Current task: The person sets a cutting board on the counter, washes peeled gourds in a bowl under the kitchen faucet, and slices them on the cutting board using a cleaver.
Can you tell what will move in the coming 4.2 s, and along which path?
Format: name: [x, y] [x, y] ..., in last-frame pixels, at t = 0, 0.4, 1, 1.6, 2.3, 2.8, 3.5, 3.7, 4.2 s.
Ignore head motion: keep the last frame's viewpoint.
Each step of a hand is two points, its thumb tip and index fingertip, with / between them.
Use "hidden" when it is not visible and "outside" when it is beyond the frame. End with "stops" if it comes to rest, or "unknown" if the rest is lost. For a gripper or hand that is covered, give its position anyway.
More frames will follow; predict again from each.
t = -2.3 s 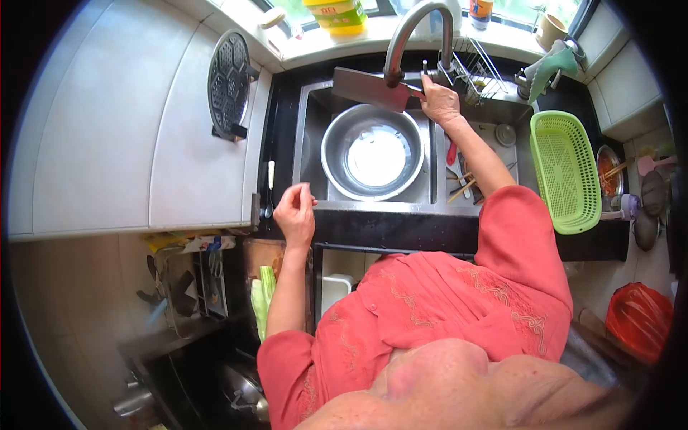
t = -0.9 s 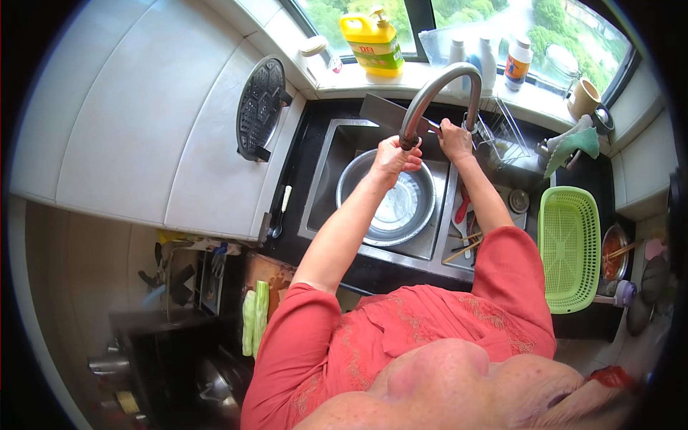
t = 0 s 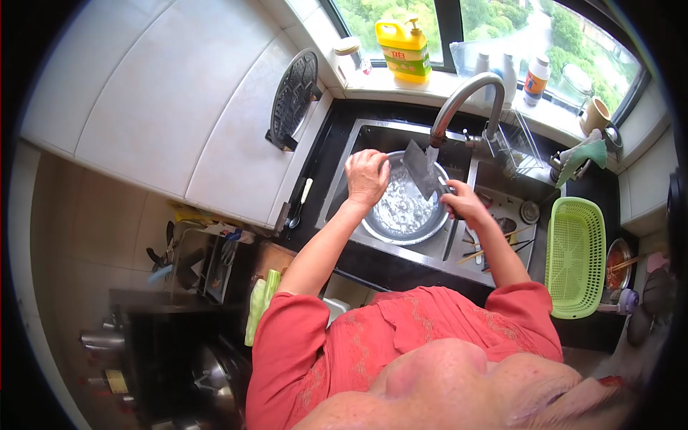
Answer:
steel cleaver: [424, 171] [410, 165] [420, 164] [420, 160] [306, 247] [292, 271] [288, 276] stops
long slender peeled gourd: [270, 292] [270, 292] [270, 292] [270, 292] [270, 292] [270, 292] [270, 292] [241, 343] [255, 340]
left hand: [387, 164]/[386, 159] [371, 208]/[370, 197] [351, 252]/[349, 240] [298, 316]/[291, 309] [256, 314]/[243, 306] [257, 307]/[249, 297] [251, 312]/[237, 303] [271, 321]/[256, 311] [277, 319]/[263, 311]
right hand: [442, 199]/[440, 187] [426, 174]/[426, 172] [455, 163]/[455, 161] [459, 155]/[455, 152] [347, 269]/[347, 259] [323, 294]/[332, 288] [318, 297]/[327, 293] [318, 298]/[325, 295] [313, 298]/[317, 289]

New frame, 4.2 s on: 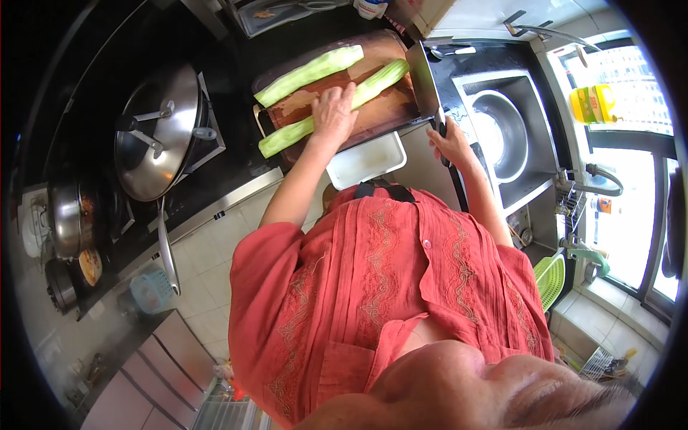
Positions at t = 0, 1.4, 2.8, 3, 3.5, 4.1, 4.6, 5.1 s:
steel cleaver: [425, 84] [363, 98] [310, 122] [311, 121] [319, 124] [295, 119] [307, 129] [299, 125]
long slender peeled gourd: [333, 109] [314, 149] [335, 155] stops
left hand: [355, 109]/[352, 86] [316, 126]/[303, 134] [306, 117]/[305, 127] [305, 118]/[303, 128] [305, 120]/[303, 129] [307, 125]/[303, 130] [312, 126]/[312, 137] [314, 127]/[314, 137]
right hand: [433, 131]/[436, 127] [394, 141]/[390, 126] [358, 137]/[356, 132] [354, 135]/[352, 129] [360, 135]/[362, 132] [339, 130]/[341, 128] [362, 140]/[360, 135] [348, 134]/[347, 133]

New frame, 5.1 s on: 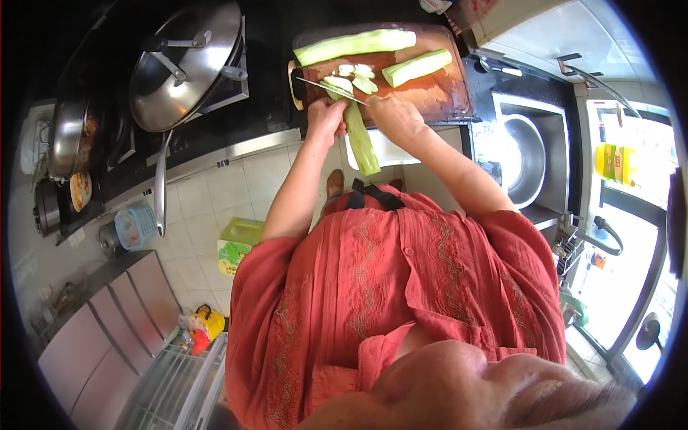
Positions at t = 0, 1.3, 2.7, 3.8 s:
long slender peeled gourd: [358, 134] [358, 138] [352, 122] [352, 119]
left hand: [347, 98]/[345, 107] [351, 103]/[344, 116] [343, 85]/[341, 94] [343, 92]/[339, 98]
right hand: [381, 114]/[381, 113] [394, 125]/[396, 123] [389, 118]/[387, 113] [392, 112]/[396, 113]

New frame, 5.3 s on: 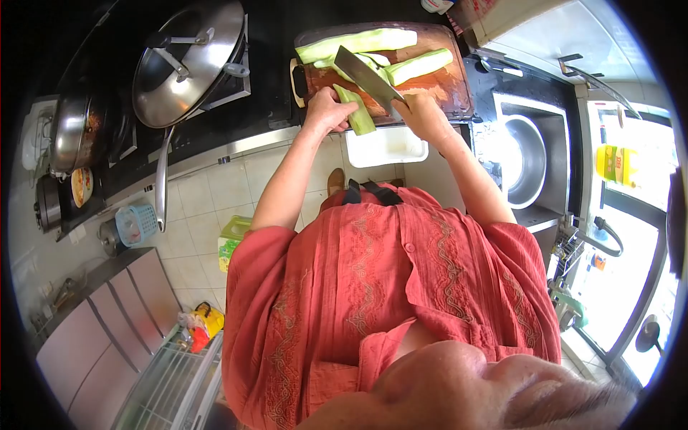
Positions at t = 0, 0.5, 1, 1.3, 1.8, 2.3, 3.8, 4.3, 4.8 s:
steel cleaver: [368, 78] [345, 89] [341, 91] [339, 91] [342, 86] [348, 95] [339, 91] [344, 90] [338, 88]
left hand: [355, 106]/[341, 103] [348, 93]/[344, 103] [348, 95]/[345, 103] [348, 93]/[345, 104] [349, 95]/[345, 103] [349, 98]/[345, 107] [349, 103]/[347, 112] stops
right hand: [395, 102]/[401, 109] [390, 115]/[396, 110] [381, 112]/[383, 106] [388, 114]/[390, 114] [375, 109]/[386, 111] [389, 116]/[401, 118] [374, 111]/[384, 114] [375, 109]/[389, 110] [367, 109]/[379, 111]

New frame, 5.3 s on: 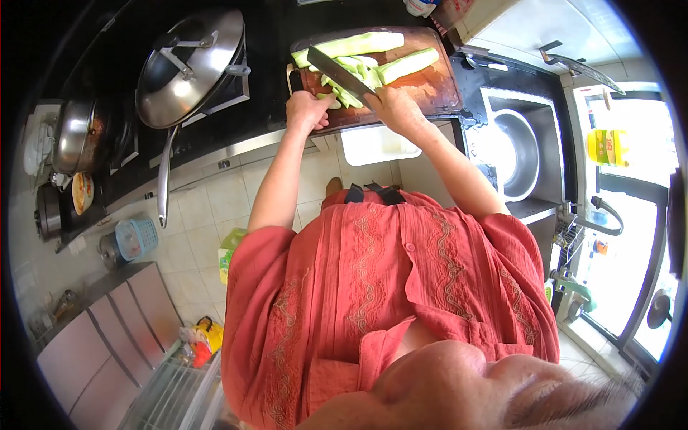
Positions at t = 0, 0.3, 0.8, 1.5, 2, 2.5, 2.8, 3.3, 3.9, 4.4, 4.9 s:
steel cleaver: [341, 75] [328, 87] [325, 91] [353, 84] [393, 73] [350, 107] [337, 84] [354, 66] [346, 66] [331, 58] [332, 64]
long slender peeled gourd: [329, 101] [323, 100] [320, 101] [355, 69] [355, 69] [355, 69] [356, 66] [363, 57] stops
thick pale peeled gourd: [347, 46] [347, 46] [347, 46] [347, 46] [356, 43] [333, 29] [300, 47] [336, 92] stops
left hand: [334, 98]/[325, 112] [323, 97]/[325, 105] [323, 95]/[325, 105] [340, 92]/[339, 100] [343, 45]/[341, 31] [333, 40]/[325, 26] [313, 53]/[295, 46] [338, 86]/[321, 94] [326, 63]/[315, 76] stops
right hand: [368, 98]/[379, 105] [360, 108]/[371, 111] [355, 112]/[367, 112] [376, 98]/[386, 105] [419, 96]/[423, 106] [382, 123]/[389, 125] [358, 99]/[361, 105] [373, 84]/[377, 89] [369, 89]/[373, 100] [349, 83]/[357, 88] [348, 83]/[355, 84]

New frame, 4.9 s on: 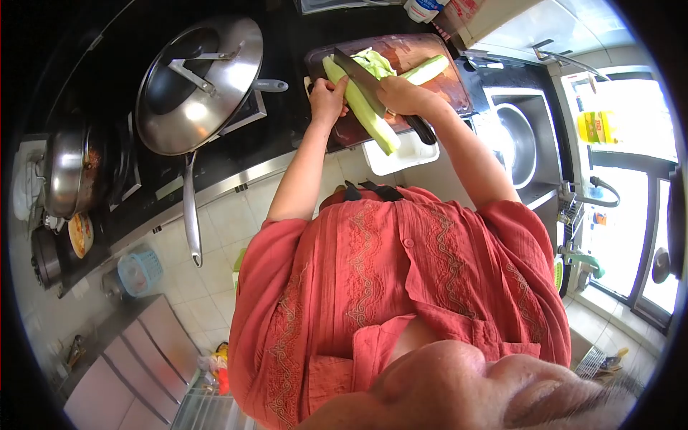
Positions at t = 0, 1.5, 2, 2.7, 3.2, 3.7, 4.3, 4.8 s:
steel cleaver: [360, 77] [396, 104] [384, 84] [365, 83] [363, 83] [353, 75] [345, 70] [356, 78]
long slender peeled gourd: [373, 64] [395, 77] [397, 71] stops
thick pale peeled gourd: [361, 106] [347, 115] [354, 123] [356, 126] [361, 126] stops
left hand: [349, 79]/[336, 90] [350, 100]/[312, 80] [362, 102]/[335, 78] [349, 95]/[332, 88] [352, 95]/[344, 100] [348, 88]/[341, 94] stops
right hand: [379, 97]/[384, 96] [422, 122]/[422, 128] [404, 103]/[405, 111] [390, 109]/[392, 110] [382, 105]/[382, 104] [385, 98]/[386, 101] [386, 98]/[387, 100] [383, 94]/[393, 99]

